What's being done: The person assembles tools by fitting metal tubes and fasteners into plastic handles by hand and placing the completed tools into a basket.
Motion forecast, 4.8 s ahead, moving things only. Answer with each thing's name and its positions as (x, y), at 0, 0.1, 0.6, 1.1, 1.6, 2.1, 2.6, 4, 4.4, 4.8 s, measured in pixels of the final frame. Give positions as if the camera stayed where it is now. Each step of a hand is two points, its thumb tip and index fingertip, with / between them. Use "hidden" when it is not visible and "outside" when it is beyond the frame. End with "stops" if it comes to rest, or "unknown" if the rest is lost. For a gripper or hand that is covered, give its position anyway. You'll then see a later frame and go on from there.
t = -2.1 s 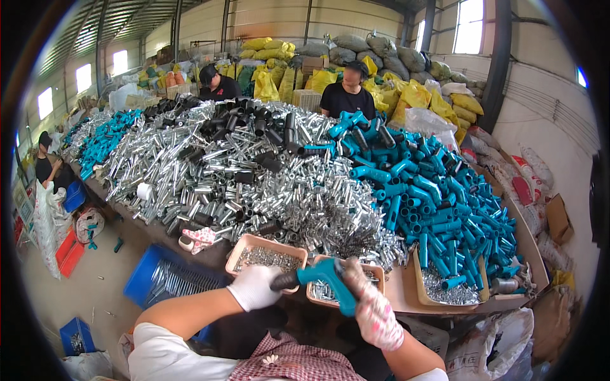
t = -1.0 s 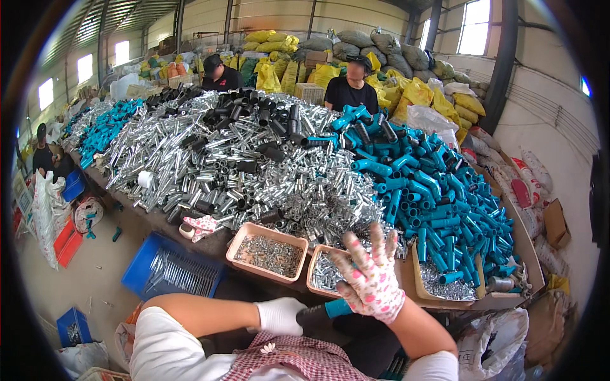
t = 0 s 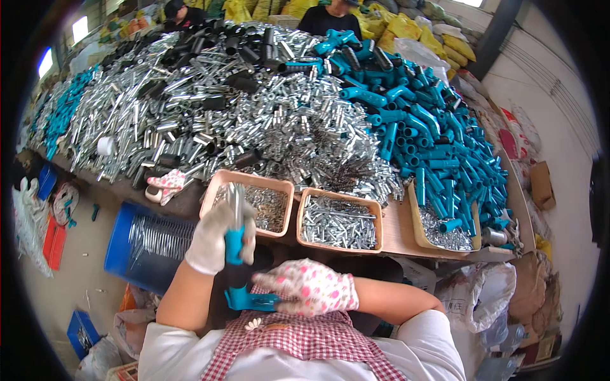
teal-handled tool with black grip and metal tube: (235, 259) (240, 268) (261, 287) (288, 280) (306, 292) (308, 291) (309, 289) (309, 294) (313, 288) (266, 267)
small metal nozzle fitting: hidden hidden hidden hidden (318, 286) (329, 281) (329, 280) (329, 292) (333, 284) (196, 227)
left hand: (224, 201)/(252, 217) (247, 241)/(261, 251) (286, 267)/(294, 269) (307, 287)/(303, 276) (321, 301)/(310, 289) (321, 305)/(310, 290) (324, 303)/(311, 289) (317, 305)/(312, 292) (317, 299)/(313, 288) (240, 234)/(250, 245)
right hand: (282, 306)/(256, 270) (300, 251)/(290, 221) (340, 147)/(352, 134) (317, 281)/(304, 275) (322, 296)/(324, 278) (323, 299)/(318, 260) (332, 289)/(341, 283) (331, 309)/(323, 276) (331, 294)/(338, 281) (328, 319)/(318, 262)

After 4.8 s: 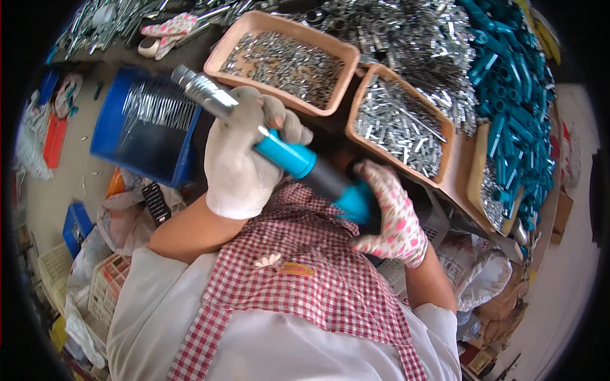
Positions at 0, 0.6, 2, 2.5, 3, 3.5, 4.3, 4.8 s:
teal-handled tool with black grip and metal tube: (291, 158) (352, 207) hidden hidden (310, 189) (390, 240) (352, 238) (346, 240)
small metal nozzle fitting: (187, 78) hidden hidden hidden hidden (399, 171) (377, 215) (373, 210)
left hand: (262, 97)/(275, 117) (346, 179)/(351, 185) (315, 180)/(308, 179) (307, 172)/(300, 171) (285, 131)/(289, 142) (438, 165)/(417, 186) (367, 255)/(368, 233) (366, 259)/(367, 240)
right hand: (349, 249)/(363, 169) (357, 198)/(348, 197) (343, 125)/(342, 116) (303, 153)/(303, 137) (340, 234)/(333, 205) (389, 250)/(361, 235) (336, 245)/(334, 246) (337, 248)/(339, 254)

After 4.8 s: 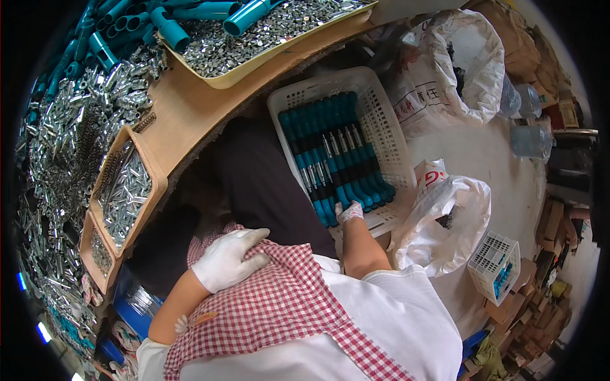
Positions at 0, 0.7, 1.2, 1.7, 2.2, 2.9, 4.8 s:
left hand: (266, 259)/(264, 232) (249, 232)/(246, 215) (243, 203)/(240, 199) (131, 251)/(135, 237) (187, 230)/(190, 209) (252, 208)/(254, 201) (226, 246)/(228, 245)
right hand: (339, 204)/(350, 203) (342, 141)/(347, 129) (234, 215)/(220, 190) (267, 171)/(260, 157) (215, 177)/(205, 158) (217, 209)/(203, 187) (221, 251)/(211, 239)

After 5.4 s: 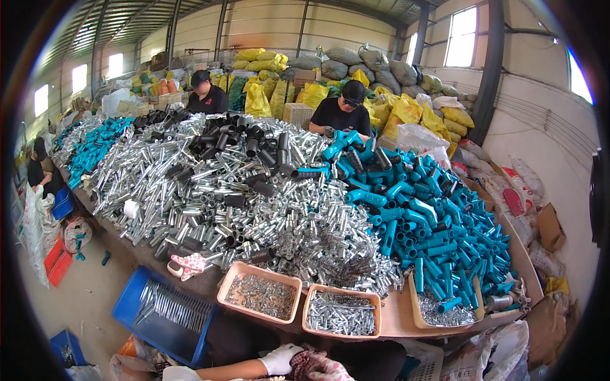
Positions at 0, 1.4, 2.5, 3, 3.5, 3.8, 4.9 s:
left hand: (295, 364)/(303, 351) (306, 353)/(307, 336) (299, 374)/(307, 370) outside (304, 370)/(292, 359) (303, 360)/(298, 359) (305, 375)/(309, 335)
right hand: (310, 376)/(307, 358) (339, 347)/(335, 344) (317, 376)/(308, 363) (332, 354)/(329, 345) (339, 350)/(335, 343) (343, 347)/(339, 341) (320, 370)/(313, 363)

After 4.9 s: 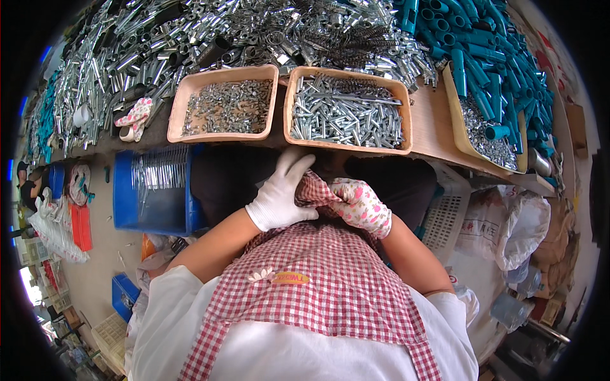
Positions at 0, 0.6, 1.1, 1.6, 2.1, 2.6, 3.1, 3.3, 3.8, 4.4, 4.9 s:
left hand: (311, 214)/(309, 153) (321, 197)/(325, 187) (321, 197)/(323, 183) (319, 200)/(321, 192) (310, 181)/(305, 175) (304, 173)/(303, 169) (307, 191)/(307, 180) (308, 188)/(308, 178) (315, 182)/(311, 179) (310, 181)/(307, 166) (328, 217)/(325, 215)
right hand: (329, 205)/(320, 194) (334, 220)/(341, 186) (323, 180)/(314, 177) (329, 193)/(317, 171) (314, 198)/(311, 175) (318, 185)/(332, 147) (306, 193)/(309, 169) (318, 197)/(319, 176) (321, 189)/(326, 179) (345, 184)/(356, 161) (316, 214)/(321, 196)

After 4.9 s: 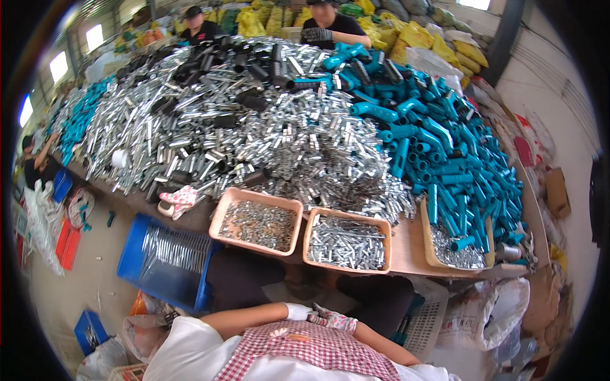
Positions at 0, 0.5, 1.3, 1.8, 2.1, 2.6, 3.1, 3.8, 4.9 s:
short metal tube: hidden hidden hidden (215, 210) (215, 210) (216, 206) (208, 195) (359, 277) (426, 287)
left hand: (319, 321)/(316, 320) (311, 299)/(312, 292) (293, 263)/(286, 254) (303, 262)/(295, 256) (294, 272)/(290, 251) (216, 212)/(215, 200) (203, 207)/(198, 201) (293, 297)/(296, 285) (309, 298)/(305, 291)
right hand: (311, 317)/(314, 304) (331, 308)/(330, 288) (357, 254)/(362, 236) (357, 253)/(362, 236) (358, 253)/(367, 228) (427, 217)/(458, 186) (334, 253)/(342, 222) (348, 287)/(350, 274) (412, 317)/(412, 288)

